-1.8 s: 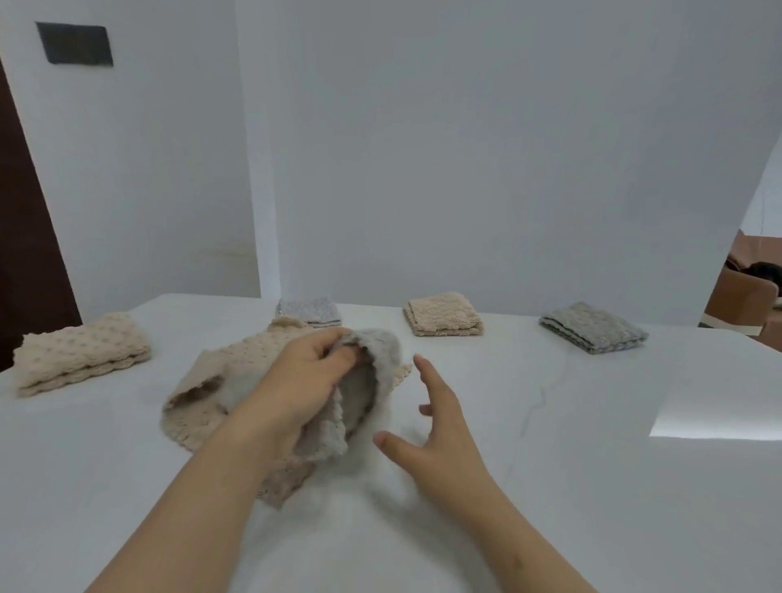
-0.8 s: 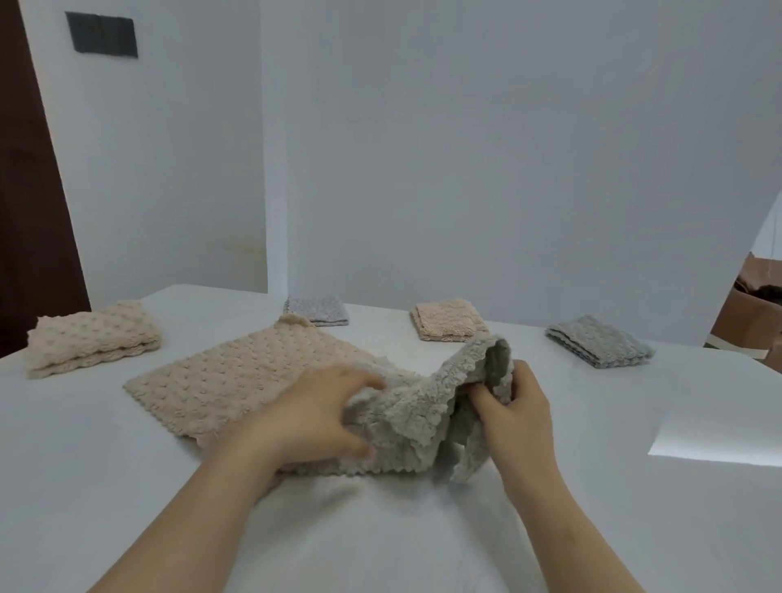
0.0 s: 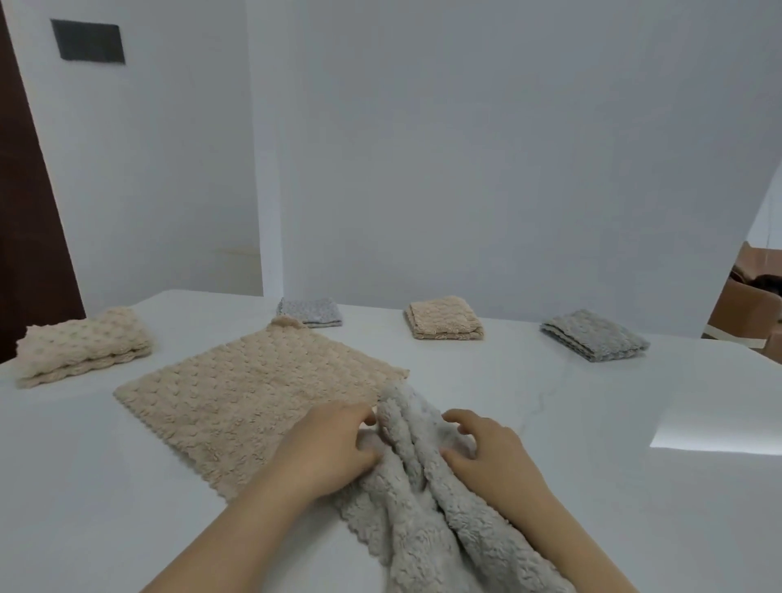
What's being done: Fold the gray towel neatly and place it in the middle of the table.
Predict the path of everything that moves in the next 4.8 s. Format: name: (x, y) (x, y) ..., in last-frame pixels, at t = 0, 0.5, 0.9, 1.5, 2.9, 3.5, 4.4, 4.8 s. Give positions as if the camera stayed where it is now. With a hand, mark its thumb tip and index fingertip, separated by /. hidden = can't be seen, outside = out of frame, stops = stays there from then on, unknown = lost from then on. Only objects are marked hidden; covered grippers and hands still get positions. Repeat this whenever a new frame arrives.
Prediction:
gray textured towel: (434, 514) (417, 519) (387, 516) (393, 492) (398, 491) (400, 469) (390, 455) (400, 461)
left hand: (381, 438)/(380, 414) (346, 387)/(358, 369) (340, 400)/(336, 379) (281, 370)/(301, 367) (375, 502)/(350, 497) (302, 485)/(336, 447) (248, 423)/(266, 429) (301, 445)/(304, 445)
right hand: (439, 439)/(434, 406) (470, 467)/(488, 492) (460, 440)/(441, 399) (470, 414)/(461, 391) (470, 497)/(487, 510) (495, 568)/(454, 495) (523, 468)/(511, 457) (523, 457)/(528, 473)

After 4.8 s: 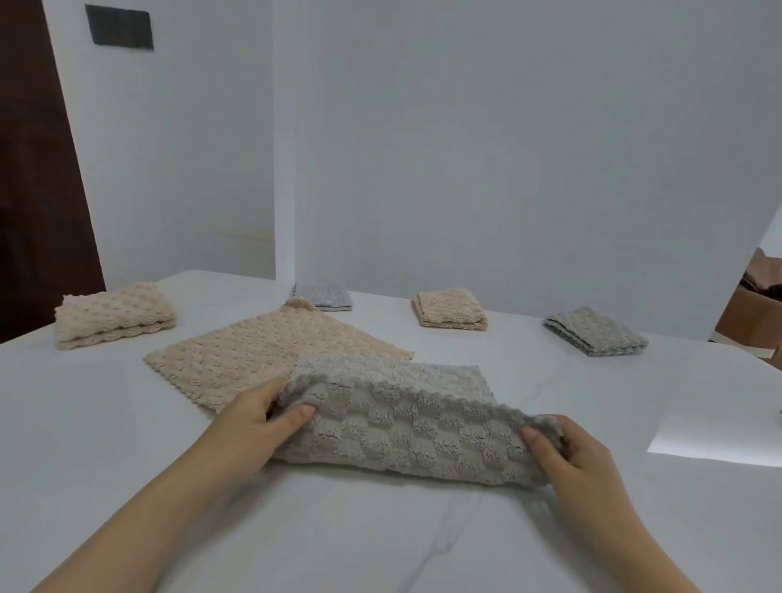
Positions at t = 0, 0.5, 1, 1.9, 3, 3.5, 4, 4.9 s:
gray textured towel: (403, 428) (407, 475) (414, 508) (420, 481) (414, 481) (411, 468) (411, 446) (420, 465)
left hand: (315, 408)/(318, 408) (317, 423)/(306, 437) (322, 448)/(303, 464) (317, 399)/(308, 406) (328, 390)/(319, 389) (324, 377)/(314, 387) (317, 358)/(309, 357) (329, 415)/(340, 399)
right hand: (516, 431)/(520, 446) (516, 446)/(531, 475) (518, 477)/(540, 494) (519, 431)/(548, 459) (504, 446)/(509, 444) (504, 423)/(512, 419) (521, 403)/(524, 388) (520, 447)/(517, 397)

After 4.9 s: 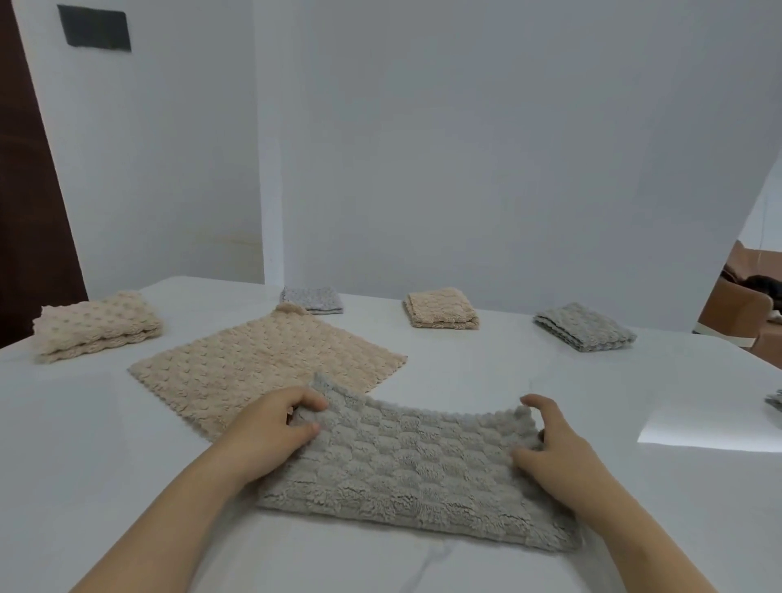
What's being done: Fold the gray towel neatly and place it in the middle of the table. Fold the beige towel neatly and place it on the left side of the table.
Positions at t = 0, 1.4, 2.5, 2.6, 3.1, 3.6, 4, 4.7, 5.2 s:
gray textured towel: (415, 468) (420, 438) (361, 447) (363, 445) (373, 438) (405, 442) (467, 496) outside outside
left hand: (322, 421)/(333, 405) (420, 454)/(415, 412) (325, 406)/(330, 375) (325, 410)/(332, 387) (358, 431)/(349, 393) (370, 429)/(368, 407) (426, 491)/(432, 468) outside (343, 520)/(355, 476)
right hand: (515, 446)/(510, 396) (524, 409)/(532, 412) (336, 393)/(339, 415) (358, 386)/(358, 405) (371, 429)/(398, 389) (427, 449)/(437, 422) (538, 533)/(536, 509) outside (488, 540)/(485, 498)

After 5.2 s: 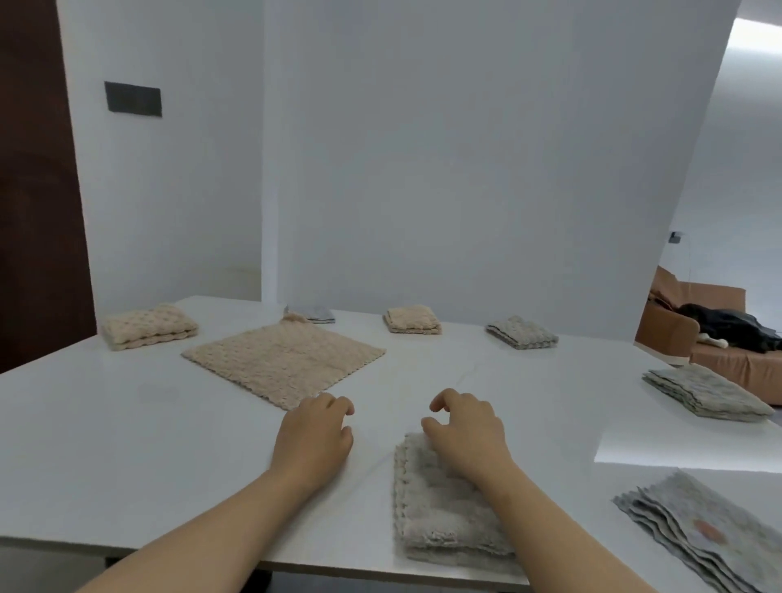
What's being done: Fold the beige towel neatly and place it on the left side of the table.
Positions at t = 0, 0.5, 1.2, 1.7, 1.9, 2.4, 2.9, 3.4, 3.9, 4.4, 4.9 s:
beige textured towel: (286, 357) (286, 357) (270, 353) (238, 366) (240, 372) (243, 380) (241, 390) (241, 397) (234, 394) (227, 373) (226, 364)
left hand: (347, 414)/(353, 396) (262, 371)/(270, 358) (253, 351)/(245, 353) (211, 340)/(208, 350) (222, 359)/(225, 348) (225, 343)/(224, 340) (207, 341)/(206, 345) (198, 354)/(191, 339) (181, 347)/(178, 335) (212, 363)/(218, 364) (219, 409)/(229, 381)
right hand: (427, 410)/(428, 398) (302, 373)/(303, 357) (272, 365)/(273, 360) (261, 347)/(265, 349) (255, 362)/(261, 356) (267, 353)/(269, 355) (267, 346)/(268, 339) (274, 351)/(286, 339) (261, 347)/(283, 334) (245, 374)/(246, 370) (230, 410)/(234, 391)

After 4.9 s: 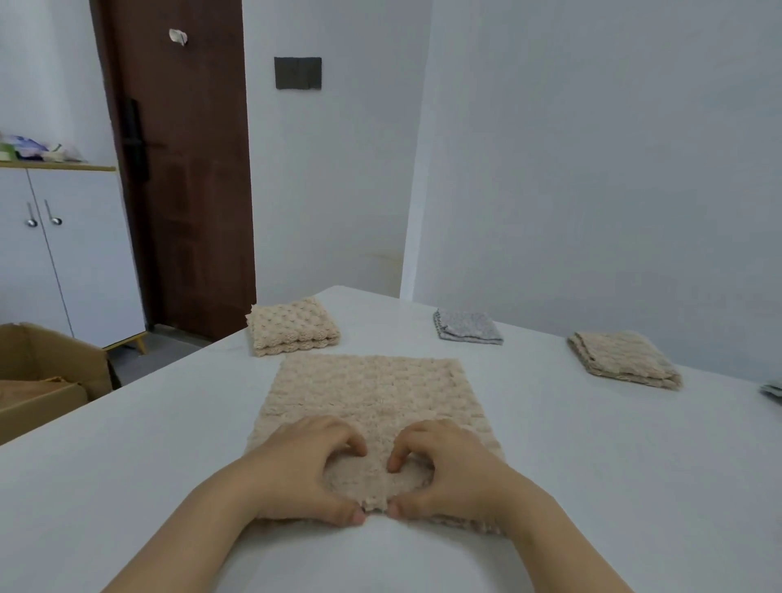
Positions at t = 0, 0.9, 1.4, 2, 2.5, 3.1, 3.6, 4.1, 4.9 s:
beige textured towel: (376, 425) (375, 415) (380, 409) (376, 423) (382, 445) (387, 434) (387, 432) (384, 433) (376, 412)
left hand: (367, 524)/(378, 447) (296, 427)/(296, 412) (299, 387)/(304, 394) (301, 377)/(291, 375) (298, 395)/(299, 398) (302, 373)/(301, 376) (293, 370)/(297, 373) (303, 380)/(305, 383) (287, 352)/(285, 350)
right hand: (381, 519)/(387, 481) (468, 405)/(459, 409) (476, 407)/(472, 407) (479, 396)/(490, 409) (476, 411)/(481, 430) (481, 390)/(491, 409) (482, 388)/(480, 399) (470, 392)/(468, 394) (471, 368)/(470, 372)

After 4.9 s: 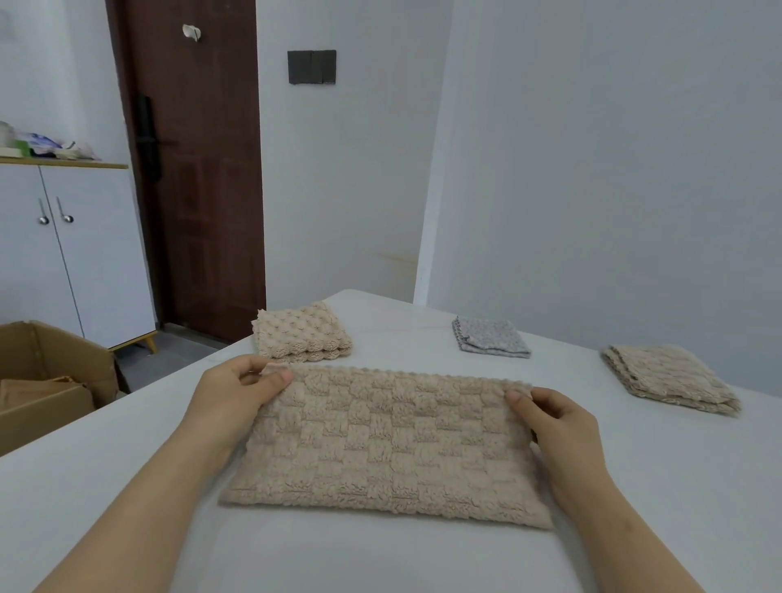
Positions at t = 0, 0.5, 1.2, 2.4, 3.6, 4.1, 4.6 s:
beige textured towel: (393, 440) (398, 432) (394, 447) (424, 436) (341, 441) (351, 438) (361, 439)
left hand: (294, 368)/(291, 367) (289, 345)/(274, 366) (299, 400)/(310, 375) (422, 446)/(408, 395) (325, 397)/(331, 397) (328, 401)/(342, 366) (336, 424)/(330, 389)
right hand: (504, 391)/(503, 396) (515, 371)/(515, 380) (476, 426)/(497, 389) (519, 410)/(530, 409) (324, 382)/(327, 422) (366, 414)/(358, 381) (380, 424)/(387, 398)

